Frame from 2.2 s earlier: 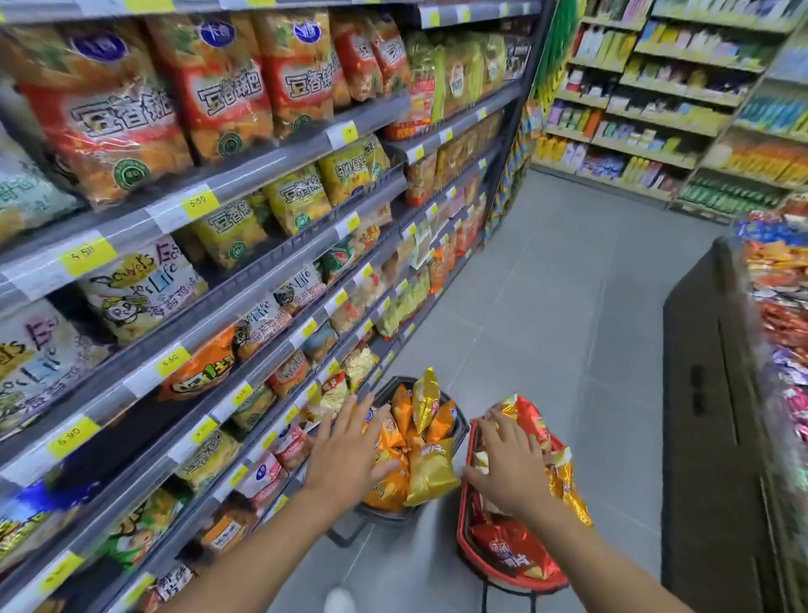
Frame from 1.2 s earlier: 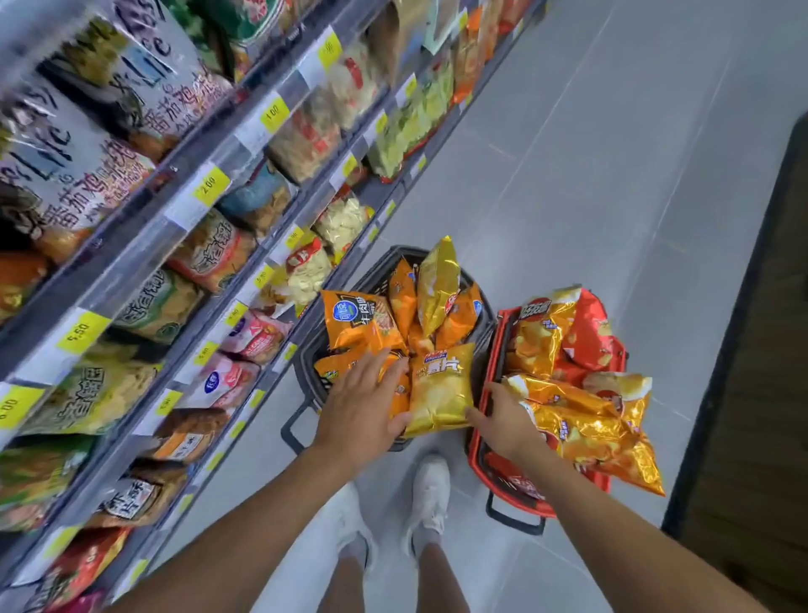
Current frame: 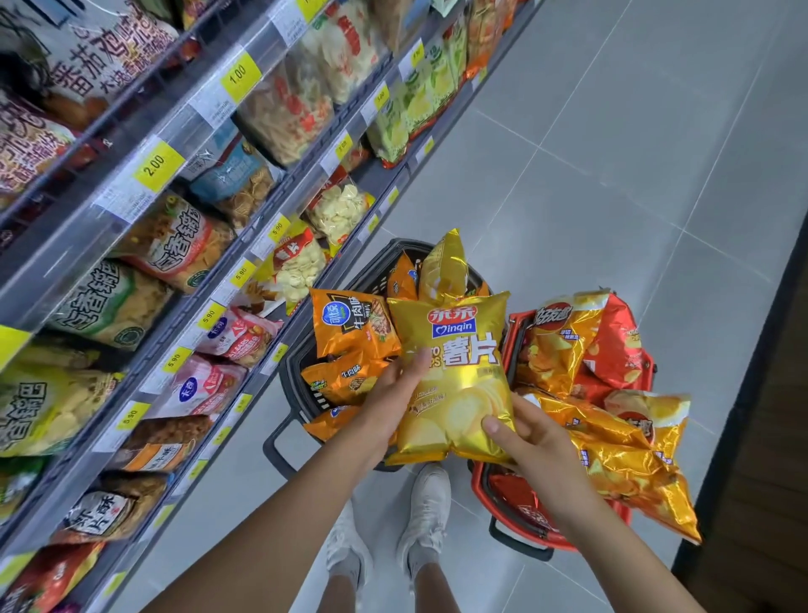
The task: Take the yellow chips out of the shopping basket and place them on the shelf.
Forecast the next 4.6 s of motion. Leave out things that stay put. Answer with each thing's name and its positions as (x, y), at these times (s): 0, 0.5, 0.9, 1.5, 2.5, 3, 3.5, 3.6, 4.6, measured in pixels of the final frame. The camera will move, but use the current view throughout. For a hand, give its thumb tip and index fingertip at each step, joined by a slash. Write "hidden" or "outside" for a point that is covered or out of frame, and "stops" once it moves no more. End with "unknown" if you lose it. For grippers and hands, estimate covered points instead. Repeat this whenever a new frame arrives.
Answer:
yellow potato chip bag: (452, 378) (407, 367) (333, 352) (305, 350) (175, 353) (107, 452) outside hidden hidden
yellow potato chip bag: (443, 269) (443, 269) (443, 285) (452, 283) (480, 200) (394, 40) hidden hidden hidden
left hand: (436, 344)/(433, 351) (410, 350)/(396, 340) (328, 331)/(306, 322) (296, 343)/(271, 328) unknown
right hand: (486, 422)/(486, 392) (449, 394)/(448, 368) (440, 289)/(459, 271) (455, 265)/(447, 259) unknown

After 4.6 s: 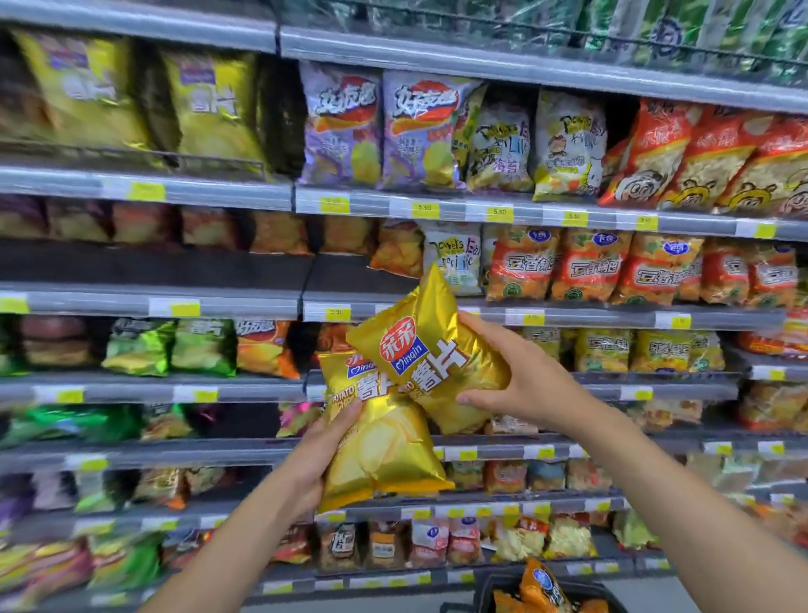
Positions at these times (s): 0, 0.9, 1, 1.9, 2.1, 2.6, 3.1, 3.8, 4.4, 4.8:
yellow potato chip bag: (376, 434) outside outside outside outside outside outside (34, 100) (44, 101) outside
yellow potato chip bag: (432, 353) outside outside (23, 175) (41, 178) (31, 168) (20, 170) (41, 176) (49, 172) (68, 177)
left hand: (363, 405)/(369, 405) outside outside outside outside outside outside (22, 116)/(36, 109) (28, 115)/(43, 107) (53, 122)/(52, 115)
right hand: (455, 397)/(459, 307) outside/(32, 224) outside/(17, 215) (7, 205)/(84, 148) (23, 203)/(96, 159) (5, 185)/(72, 159) (1, 186)/(52, 161) (17, 191)/(76, 167) (26, 188)/(83, 164) (45, 192)/(98, 172)

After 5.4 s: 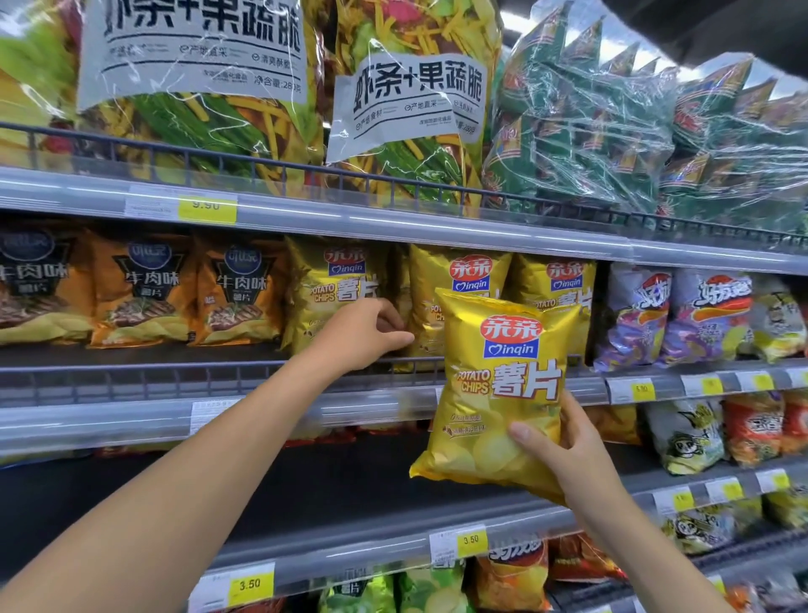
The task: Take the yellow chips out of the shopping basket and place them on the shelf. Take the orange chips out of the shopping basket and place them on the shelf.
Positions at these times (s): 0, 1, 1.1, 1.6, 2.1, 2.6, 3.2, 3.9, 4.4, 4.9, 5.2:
yellow potato chip bag: (500, 393) (343, 300) (340, 300) (326, 306) (334, 301) (340, 302) (345, 304) (343, 303) (343, 303) hidden hidden
left hand: (415, 334)/(403, 329) (297, 338)/(293, 293) (296, 335)/(278, 275) (308, 314)/(279, 236) (316, 322)/(256, 244) (320, 314)/(300, 290) (331, 299)/(301, 293) (380, 418)/(351, 348) outside outside outside
right hand: (510, 433)/(521, 382) (338, 351)/(368, 298) (338, 346)/(373, 287) (336, 318)/(383, 252) (336, 326)/(414, 253) (351, 319)/(366, 300) (369, 304)/(388, 300) (459, 429)/(474, 388) outside outside outside

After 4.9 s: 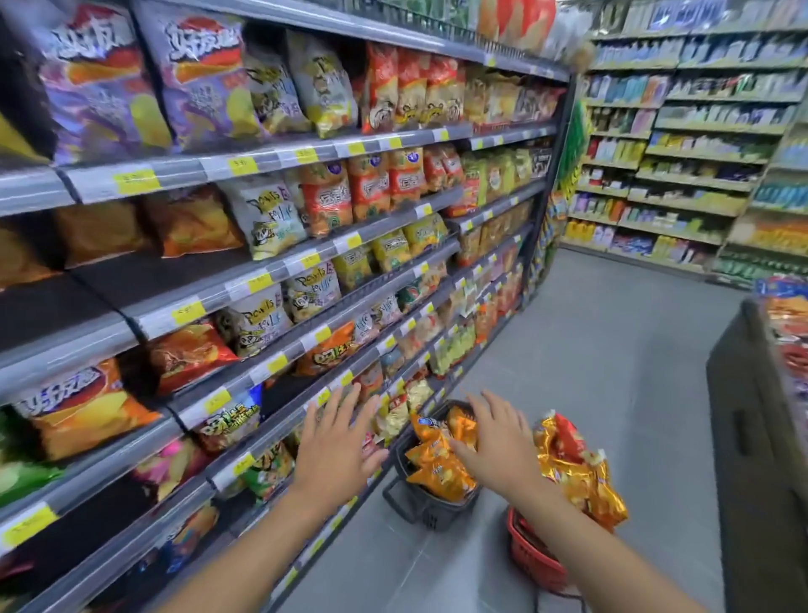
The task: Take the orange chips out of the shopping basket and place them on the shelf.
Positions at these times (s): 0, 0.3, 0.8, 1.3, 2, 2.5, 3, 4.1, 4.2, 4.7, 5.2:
orange beef-flavor chip bag: (442, 479) (442, 479) (442, 479) (442, 479) (444, 463) (438, 461) (430, 475) (398, 480) (402, 472) (395, 424) (386, 365)
orange beef-flavor chip bag: (429, 454) (429, 454) (429, 454) (429, 454) (429, 454) (429, 454) (429, 454) (437, 455) (439, 454) (429, 402) (433, 353)
left hand: (387, 450)/(370, 408) (415, 423)/(401, 384) (421, 435)/(408, 417) (432, 467)/(418, 445) (434, 475)/(421, 472) (437, 438)/(432, 447) (419, 453)/(427, 462) (403, 472)/(393, 470) (407, 465)/(397, 463) (401, 416)/(390, 418) (394, 354)/(386, 362)
right hand: (449, 437)/(467, 393) (471, 410)/(489, 380) (470, 417)/(480, 403) (459, 471)/(463, 454) (455, 467)/(458, 466) (452, 455)/(444, 457) (441, 457)/(439, 462) (437, 455)/(441, 449) (435, 446)/(439, 437) (438, 387)/(435, 389) (433, 340)/(436, 328)

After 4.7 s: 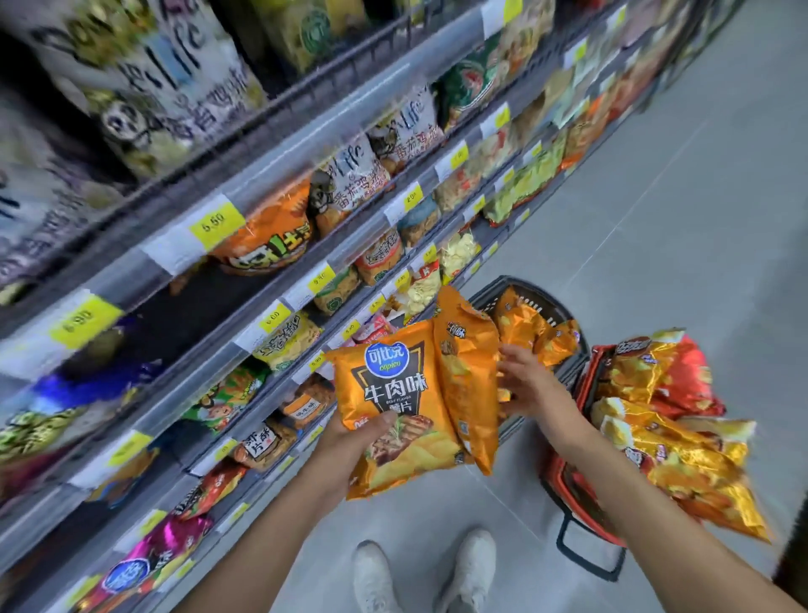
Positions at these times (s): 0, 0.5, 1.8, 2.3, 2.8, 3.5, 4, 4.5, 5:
orange beef-flavor chip bag: (394, 407) (323, 445) hidden hidden hidden hidden hidden hidden hidden
orange beef-flavor chip bag: (468, 375) (517, 473) hidden hidden hidden hidden hidden hidden hidden
left hand: (403, 415)/(385, 399) (314, 557)/(344, 393) unknown
right hand: (493, 363)/(485, 349) (522, 419)/(534, 293) unknown

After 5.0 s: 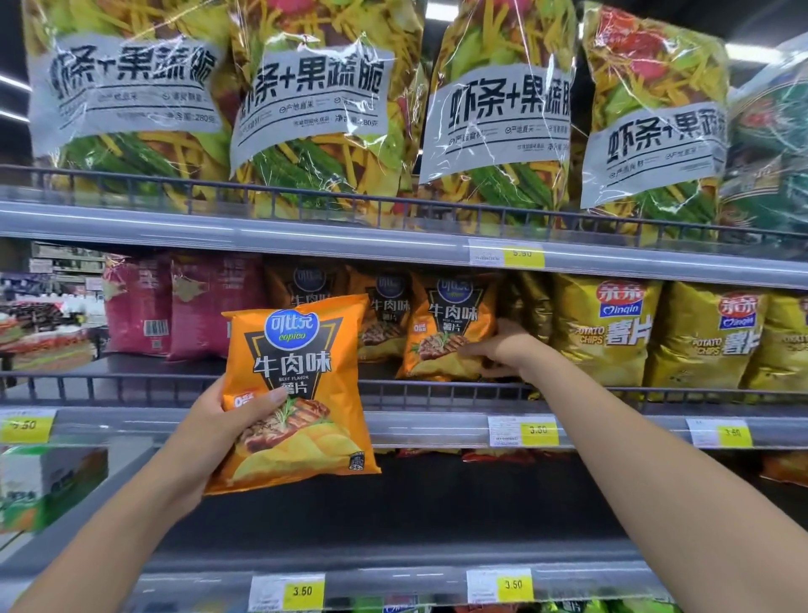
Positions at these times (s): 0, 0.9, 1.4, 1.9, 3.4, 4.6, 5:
orange beef-flavor chip bag: (294, 394) (298, 394) (322, 367) (374, 320) (377, 316) hidden hidden
orange beef-flavor chip bag: (448, 327) (461, 321) (468, 307) (468, 307) (468, 307) hidden hidden
left hand: (293, 393)/(283, 369) (299, 397)/(280, 368) (330, 359)/(317, 350) (355, 313)/(354, 324) (352, 354)/(360, 338) outside outside
right hand: (455, 350)/(470, 334) (484, 344)/(517, 306) (413, 320)/(416, 335) (403, 315)/(412, 330) (403, 351)/(420, 355) outside unknown

